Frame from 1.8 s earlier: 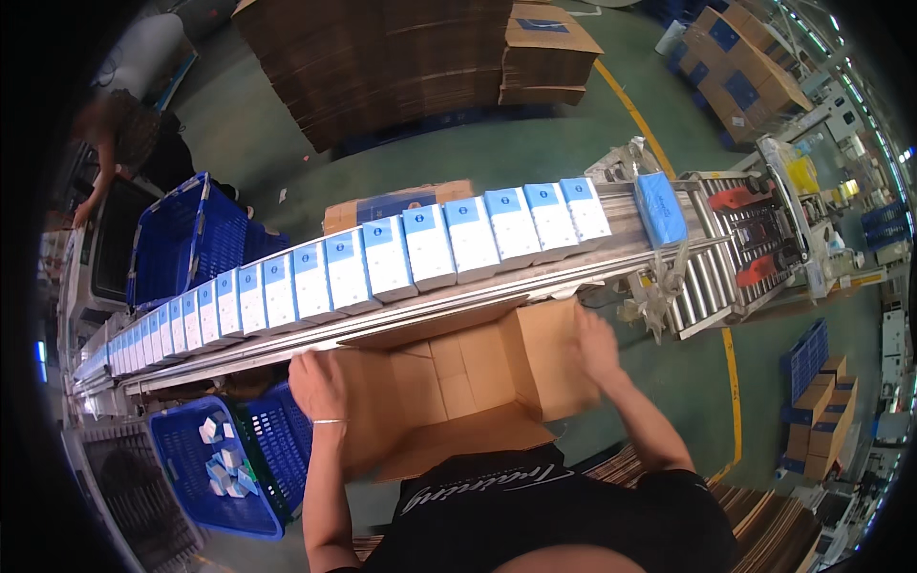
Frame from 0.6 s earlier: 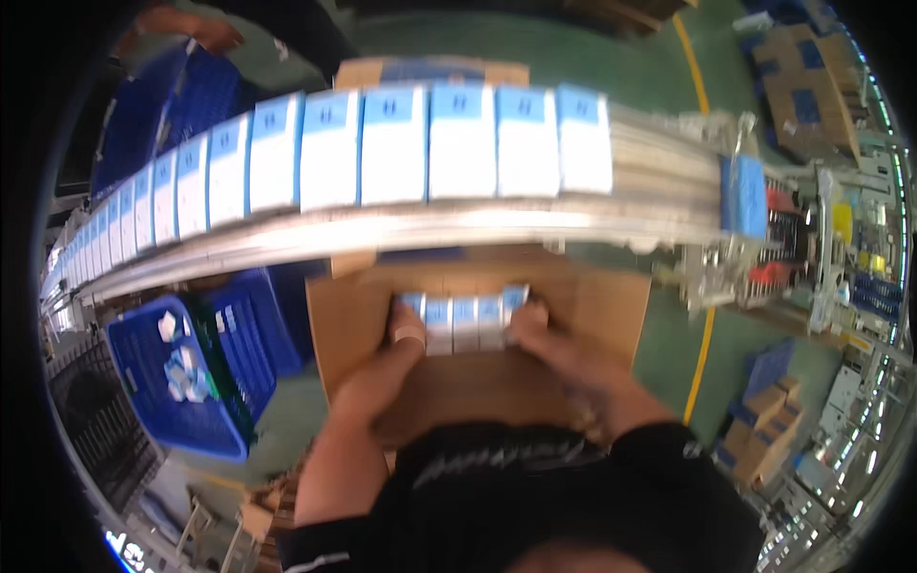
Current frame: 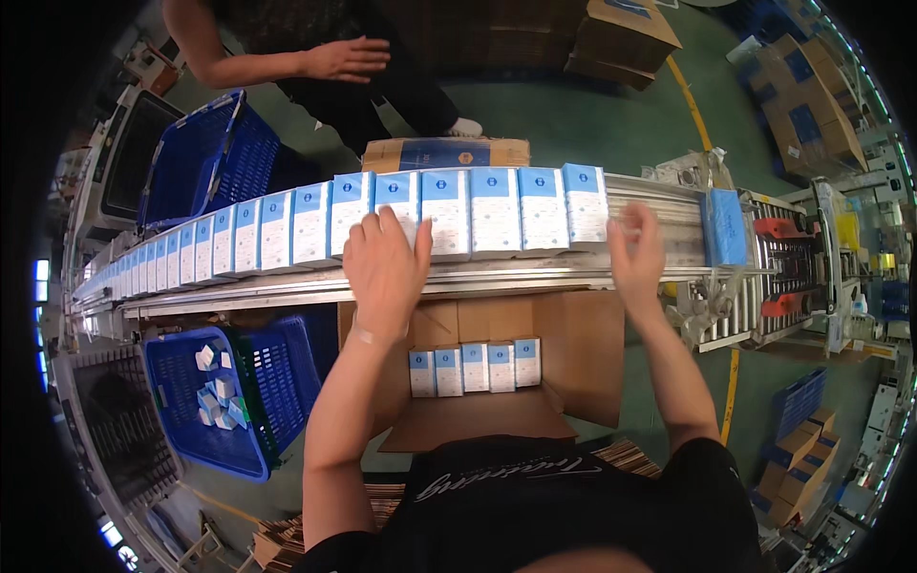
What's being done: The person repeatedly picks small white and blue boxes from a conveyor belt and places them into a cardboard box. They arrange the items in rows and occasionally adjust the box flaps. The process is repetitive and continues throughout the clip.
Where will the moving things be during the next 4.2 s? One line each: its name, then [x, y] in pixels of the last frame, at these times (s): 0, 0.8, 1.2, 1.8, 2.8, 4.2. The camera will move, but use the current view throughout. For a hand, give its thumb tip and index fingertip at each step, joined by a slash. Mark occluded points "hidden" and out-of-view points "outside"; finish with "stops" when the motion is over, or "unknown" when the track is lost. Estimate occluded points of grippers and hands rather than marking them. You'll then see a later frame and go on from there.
row of five tissue packs: [491, 211] [509, 323] [461, 346] [420, 331] [395, 353] hidden
row of five tissue packs: hidden hidden [346, 217] [346, 217] [431, 208] [329, 389]
left hand: [430, 222]/[392, 219] [443, 382]/[351, 340] [431, 349]/[400, 334] [387, 334]/[376, 335] [350, 220]/[288, 212] [311, 401]/[243, 339]
right hand: [608, 221]/[619, 210] [591, 367]/[639, 316] [489, 338]/[527, 326] [445, 349]/[441, 331] [517, 202]/[572, 180] [491, 385]/[574, 312]

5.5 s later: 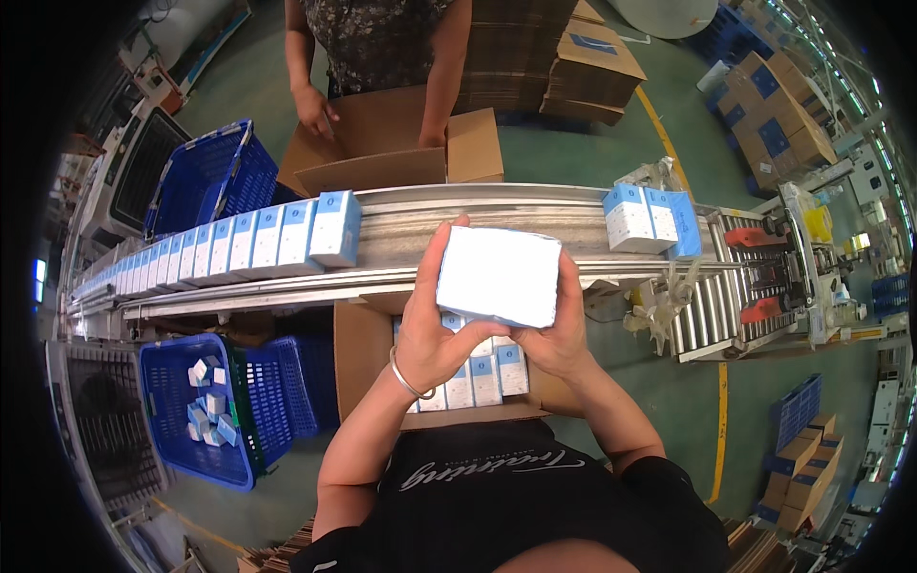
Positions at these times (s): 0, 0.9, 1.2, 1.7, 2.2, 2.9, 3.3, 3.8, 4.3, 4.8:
white and blue tissue pack: [499, 276] [383, 374] [384, 342] [407, 298] [409, 302] [354, 382] [301, 426] [212, 450] [151, 395] [454, 238]
left hand: [509, 328]/[448, 225] [344, 390]/[337, 294] [313, 359]/[302, 262] [424, 405]/[324, 281] [418, 406]/[336, 279] [278, 432]/[243, 297] [229, 464]/[210, 352] [148, 453]/[143, 375] [94, 422]/[108, 331] [294, 352]/[285, 282]
right hand: [494, 330]/[550, 248] [424, 449]/[415, 321] [415, 424]/[420, 294] [429, 409]/[472, 259] [426, 438]/[482, 263] [364, 420]/[410, 370] [313, 460]/[333, 426] [254, 472]/[173, 426] [207, 481]/[147, 301] [407, 292]/[494, 216]

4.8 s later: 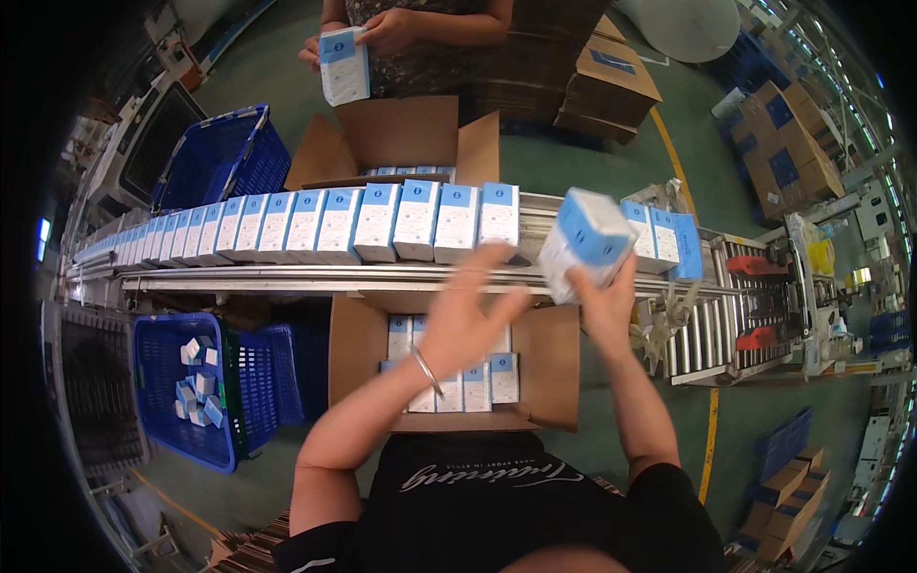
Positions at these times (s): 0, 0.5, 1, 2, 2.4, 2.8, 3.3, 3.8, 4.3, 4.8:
cardboard box: [453, 362] [453, 362] [453, 362] [453, 362] [421, 363] [401, 370] stops
white and blue tissue pack: [586, 245] [559, 227] [627, 234] [483, 328] [484, 339] stops
row of five tissue packs: [437, 221] [485, 220] [550, 224] [427, 330] [418, 339] stops
white and blue tissue pack: [638, 235] [638, 235] [638, 235] [638, 235] [617, 240] [466, 223] [586, 262] [502, 399] [463, 399] [463, 399]
row of five tissue packs: hidden hidden hidden hidden [320, 225] [382, 225] [413, 253] [420, 398] [404, 399] [404, 399]
row of five tissue packs: hidden hidden hidden hidden hidden hidden hidden [170, 240] [200, 237] [299, 230]
left hand: [518, 295]/[504, 254] [440, 212]/[392, 208] [510, 219]/[450, 190] [401, 355]/[389, 338] [358, 330]/[346, 320] [320, 219]/[287, 227] [346, 273]/[301, 244] [391, 371]/[382, 354] [178, 234]/[162, 244] [254, 227]/[238, 230]
right hand: [569, 271]/[612, 237] [544, 221]/[577, 219] [600, 240]/[626, 220] [462, 372]/[464, 340] [593, 238]/[631, 219] [435, 230]/[464, 208] [528, 293]/[583, 247] [506, 410]/[520, 390] [387, 261]/[392, 258] [376, 227]/[404, 218]

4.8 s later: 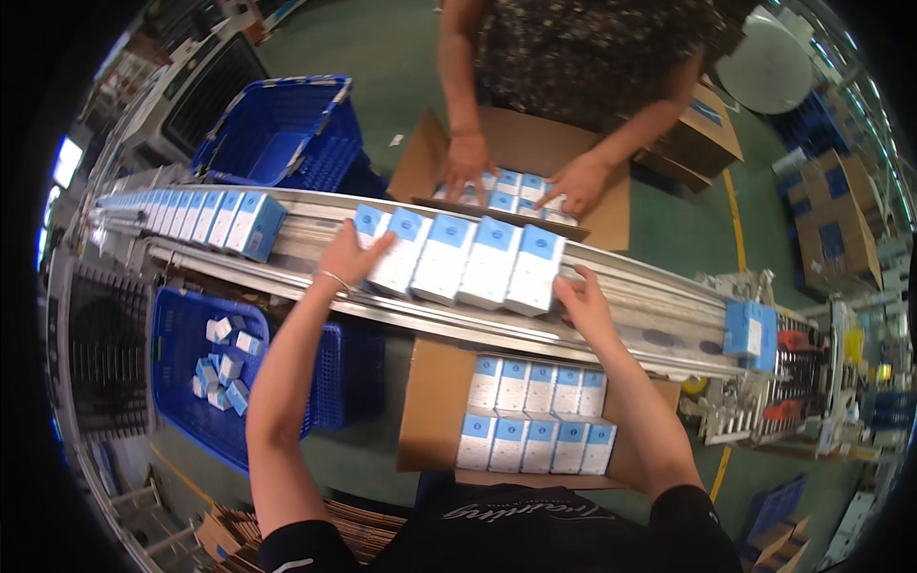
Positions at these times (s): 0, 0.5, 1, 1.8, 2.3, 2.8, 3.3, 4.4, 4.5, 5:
cardboard box: [530, 418] [530, 418] [549, 433] [531, 430] [591, 438] [731, 453] [781, 366] hidden hidden hidden
row of five tissue packs: [451, 258] [571, 410] [552, 401] hidden hidden hidden hidden hidden hidden hidden
left hand: [392, 239]/[354, 232] [515, 438]/[470, 397] [407, 414]/[376, 401] [500, 429]/[512, 419] [495, 390]/[515, 391] [685, 422]/[688, 426] [766, 364]/[757, 352] unknown
right hand: [557, 283]/[572, 275] [611, 441]/[648, 406] [635, 438]/[653, 417] [593, 431]/[618, 407] [676, 435]/[665, 442] [785, 445]/[779, 455] [778, 369]/[789, 362] [626, 460]/[626, 455] [616, 448]/[621, 445] [578, 482]/[611, 437]

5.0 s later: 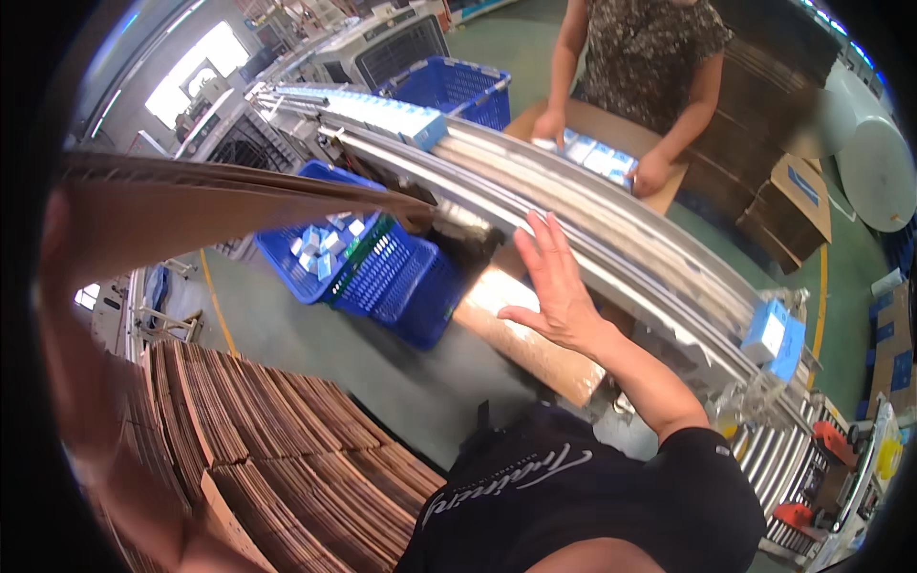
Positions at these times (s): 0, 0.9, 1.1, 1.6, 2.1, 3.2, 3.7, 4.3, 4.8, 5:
cardboard box: [202, 394] [529, 264] [528, 294] [515, 280] [475, 272] [518, 285] [524, 313] [511, 292] stops
row of five tissue packs: hidden [409, 106] [409, 106] [409, 106] [409, 106] [409, 106] [409, 106] [556, 168] [559, 164] [508, 291]
right hand: [531, 298]/[543, 233] [636, 319]/[658, 339] [578, 308]/[614, 314] [530, 377]/[554, 347] [547, 338]/[570, 343] [555, 328]/[594, 309] [587, 350]/[618, 349] [600, 201]/[640, 217] [622, 234]/[668, 230] [545, 328]/[597, 339]

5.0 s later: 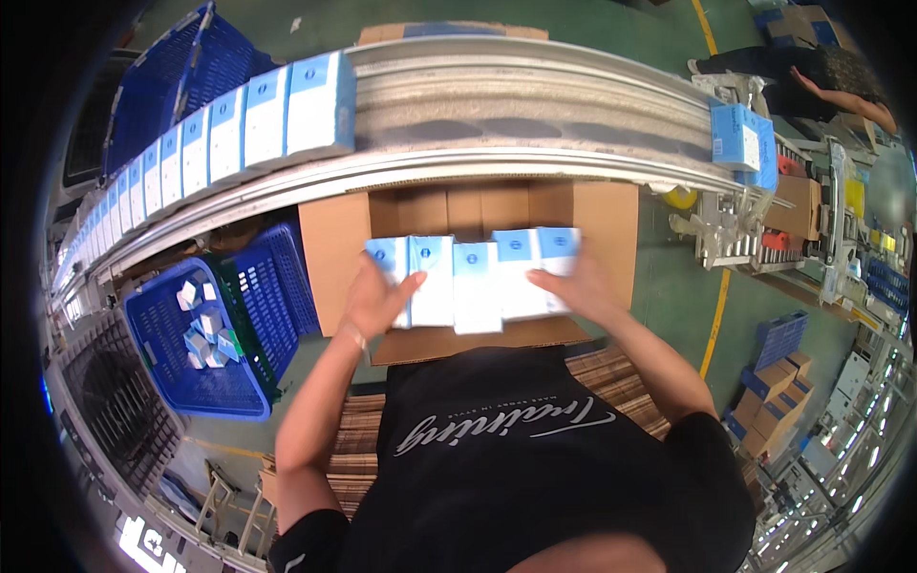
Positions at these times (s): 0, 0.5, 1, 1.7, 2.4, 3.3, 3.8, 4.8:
row of five tissue packs: [473, 279] [469, 267] [459, 264] [459, 264] [459, 264] [459, 264] hidden hidden
row of five tissue packs: [229, 133] [229, 133] [229, 133] [448, 107] [464, 228] [451, 213] stops
row of five tissue packs: hidden hidden [151, 166] [151, 166] [151, 166] [378, 83] [467, 282] [453, 283]
row of five tissue packs: hidden hidden hidden hidden hidden [153, 180] [153, 180] [302, 101]
left hand: [422, 277]/[374, 246] [428, 267]/[427, 270] [322, 178]/[305, 177] [361, 158]/[273, 132] [437, 241]/[426, 236] [311, 96]/[270, 114] [420, 308]/[395, 279] [249, 124]/[211, 141]
right hand: [532, 275]/[576, 234] [524, 265]/[525, 264] [535, 128]/[534, 112] [585, 135]/[619, 96] [506, 238]/[512, 219] [462, 85]/[497, 59] [539, 295]/[564, 252] [451, 92]/[488, 70]

